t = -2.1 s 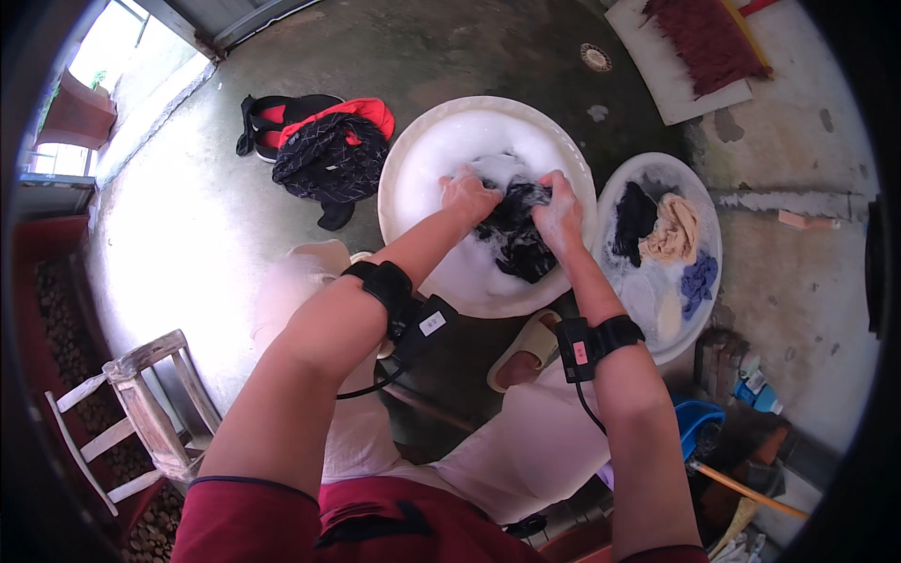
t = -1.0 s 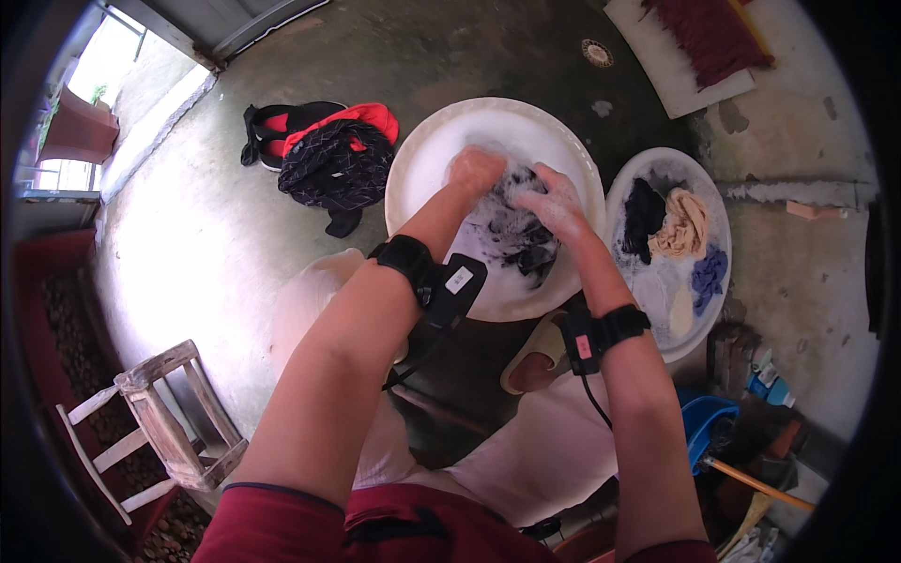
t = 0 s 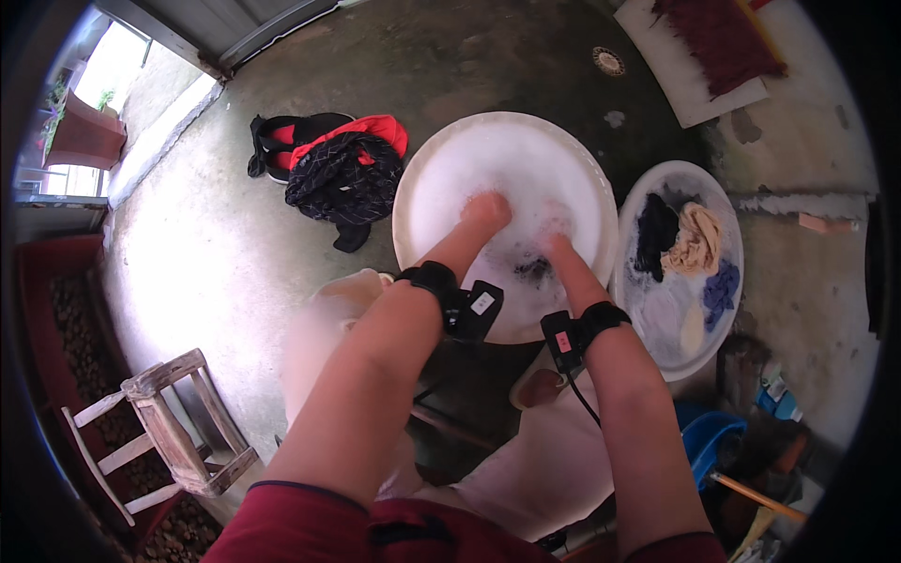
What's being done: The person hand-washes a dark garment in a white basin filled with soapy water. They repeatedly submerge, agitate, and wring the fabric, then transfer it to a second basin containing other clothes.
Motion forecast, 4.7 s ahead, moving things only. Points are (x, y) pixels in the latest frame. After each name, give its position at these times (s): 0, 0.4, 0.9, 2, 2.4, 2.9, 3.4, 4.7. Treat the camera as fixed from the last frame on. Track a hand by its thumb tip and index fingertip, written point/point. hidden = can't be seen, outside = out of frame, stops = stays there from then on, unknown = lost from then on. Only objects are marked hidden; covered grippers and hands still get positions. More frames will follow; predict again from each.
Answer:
wet black garment: (529, 265) (526, 210) (537, 204) (520, 232) (538, 228) (556, 196) (566, 210) (543, 192)
left hand: (504, 211)/(499, 211) (566, 257)/(575, 244) (540, 177)/(566, 187) (500, 203)/(483, 217) (539, 187)/(554, 184) (528, 185)/(552, 179) (546, 169)/(539, 186) (521, 202)/(541, 179)
right hand: (532, 223)/(538, 207) (587, 195)/(585, 185) (530, 195)/(539, 196) (535, 231)/(540, 213) (559, 198)/(550, 202) (569, 177)/(576, 169) (600, 170)/(578, 170) (602, 187)/(603, 174)

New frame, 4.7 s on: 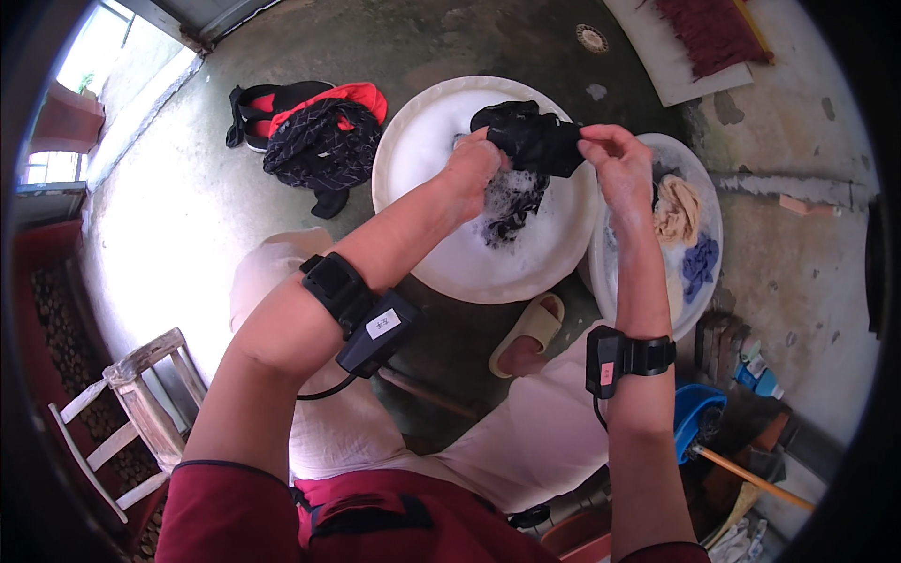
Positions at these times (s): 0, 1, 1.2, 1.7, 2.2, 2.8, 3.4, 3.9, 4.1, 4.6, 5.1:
wet black garment: (524, 152) (548, 164) (544, 168) (517, 173) (537, 164) (552, 169) (555, 159) (557, 157) (525, 168) (486, 146) (508, 160)
left hand: (502, 161)/(523, 139) (555, 120)/(552, 152) (540, 122)/(545, 135) (495, 141)/(505, 117) (519, 147)/(511, 111) (535, 159)/(534, 156) (524, 152)/(525, 142) (523, 143)/(509, 140) (517, 134)/(509, 126) (449, 120)/(428, 117) (502, 138)/(505, 169)
right hand: (583, 149)/(584, 136) (604, 151)/(609, 120) (573, 144)/(586, 123) (535, 164)/(554, 185) (574, 134)/(571, 126) (606, 133)/(609, 103) (619, 126)/(629, 105) (632, 124)/(638, 101) (559, 138)/(566, 96) (485, 215)/(499, 178) (537, 185)/(529, 158)

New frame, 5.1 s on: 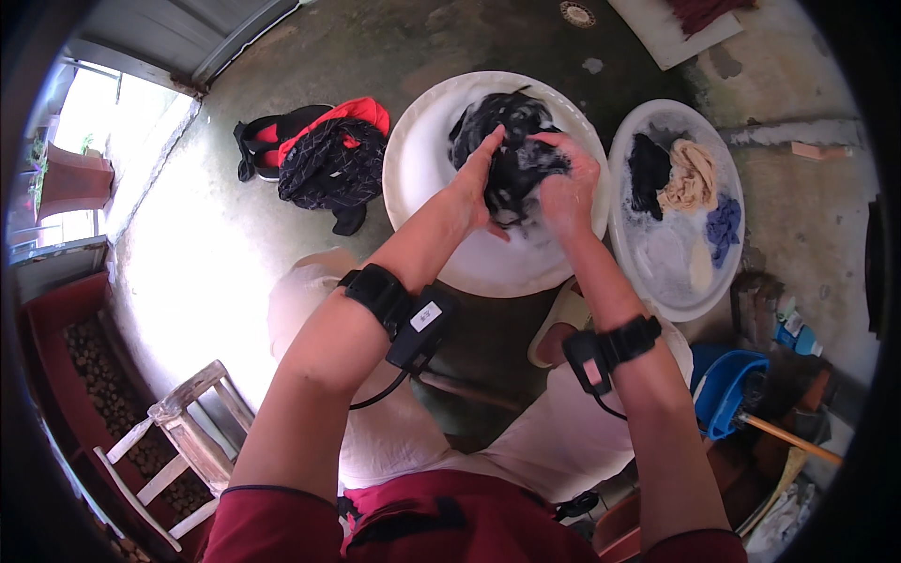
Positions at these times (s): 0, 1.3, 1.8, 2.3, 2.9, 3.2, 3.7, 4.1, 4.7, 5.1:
wet black garment: (512, 152) (493, 137) (529, 171) (535, 163) (545, 134) (540, 135) (528, 144) (521, 111) (517, 133) (494, 136)
left hand: (503, 131)/(512, 161) (490, 158)/(482, 177) (518, 151)/(537, 142) (507, 145)/(495, 118) (499, 58)/(477, 62) (499, 50)/(462, 50) (471, 83)/(468, 53) (484, 63)/(484, 42) (495, 123)/(475, 87) (485, 204)/(494, 181)
right hand: (544, 173)/(533, 147) (527, 189)/(523, 154) (550, 161)/(546, 134) (566, 150)/(545, 144) (609, 108)/(599, 109) (606, 113)/(615, 99) (604, 146)/(590, 105) (519, 142)/(539, 131) (544, 154)/(553, 130) (525, 208)/(529, 185)

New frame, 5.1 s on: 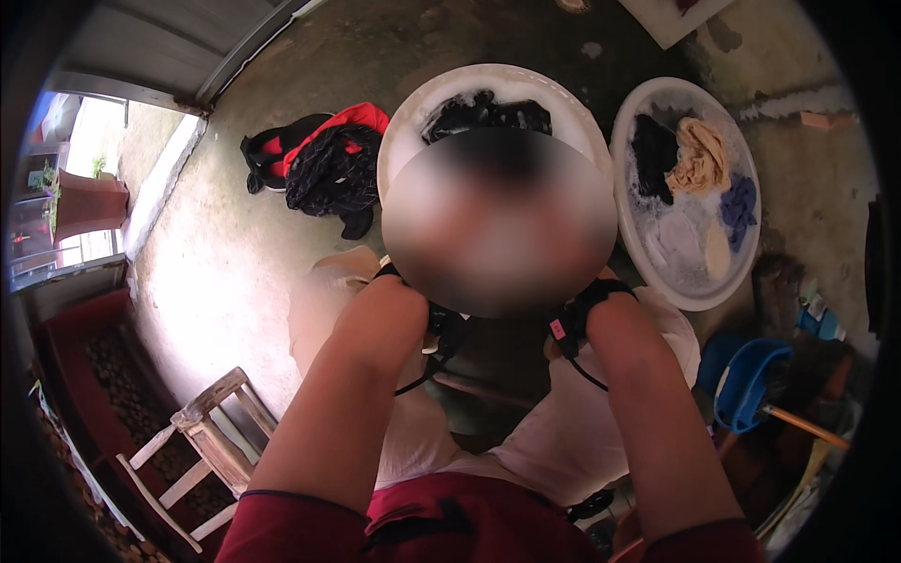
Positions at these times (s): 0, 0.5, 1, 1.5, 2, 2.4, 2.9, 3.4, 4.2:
wet black garment: (493, 129) (499, 128) (508, 145) (496, 148) (488, 142) (502, 135) (496, 144) (485, 138) (495, 139)
left hand: (490, 199)/(498, 176) (482, 236)/(482, 223) (510, 152)/(523, 144) (483, 155)/(475, 155) (500, 172)/(497, 179) (514, 160)/(525, 157) (502, 157)/(496, 148) (511, 167)/(494, 162) (510, 156)/(518, 150)
right hand: (529, 201)/(533, 177) (516, 191)/(524, 150) (518, 115)/(518, 114) (515, 168)/(527, 157) (511, 191)/(518, 178) (488, 144)/(497, 153) (535, 141)/(550, 144) (517, 193)/(527, 184) (511, 146)/(520, 151)

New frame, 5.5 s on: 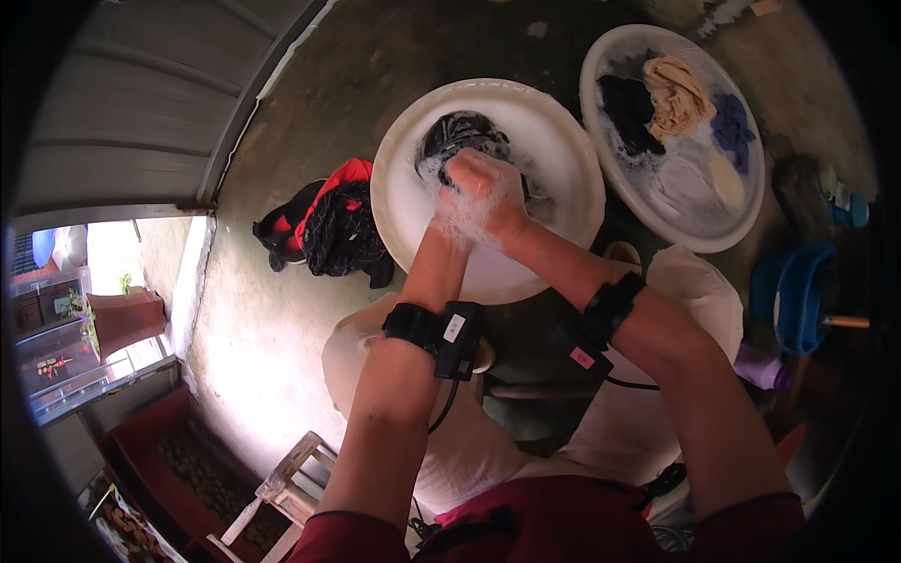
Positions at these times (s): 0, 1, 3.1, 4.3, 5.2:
wet black garment: (469, 145) (460, 149) (491, 160) (492, 154) (490, 153)
left hand: (474, 164)/(483, 158) (484, 161)/(496, 160) (473, 141)/(493, 130) (489, 147)/(505, 147) (483, 133)/(502, 121)
right hand: (457, 178)/(468, 175) (489, 155)/(488, 141) (505, 133)/(495, 133) (515, 164)/(512, 141) (493, 139)/(492, 127)

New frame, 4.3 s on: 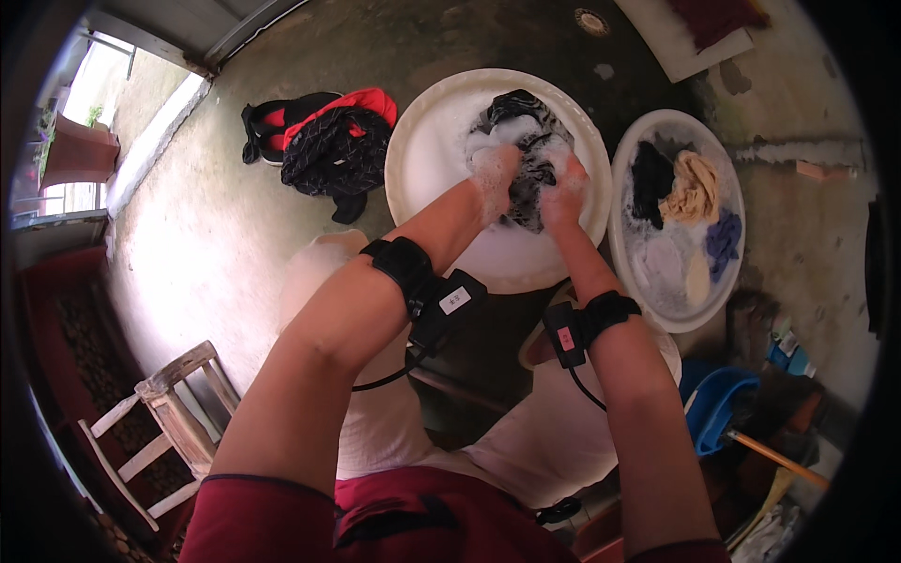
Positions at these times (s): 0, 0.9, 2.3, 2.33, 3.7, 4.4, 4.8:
wet black garment: (524, 152) (530, 150) (510, 138) (510, 137) (499, 141) (545, 170) (578, 159)
left hand: (524, 144)/(536, 152) (530, 129)/(552, 129) (508, 140)/(490, 136) (508, 143)/(489, 140) (505, 220)/(492, 187) (518, 134)/(538, 137) (583, 147)/(568, 131)
right hand: (540, 171)/(549, 150) (549, 140)/(547, 129) (526, 200)/(536, 165) (526, 201)/(536, 168) (505, 194)/(521, 157) (557, 129)/(557, 116) (612, 134)/(589, 125)

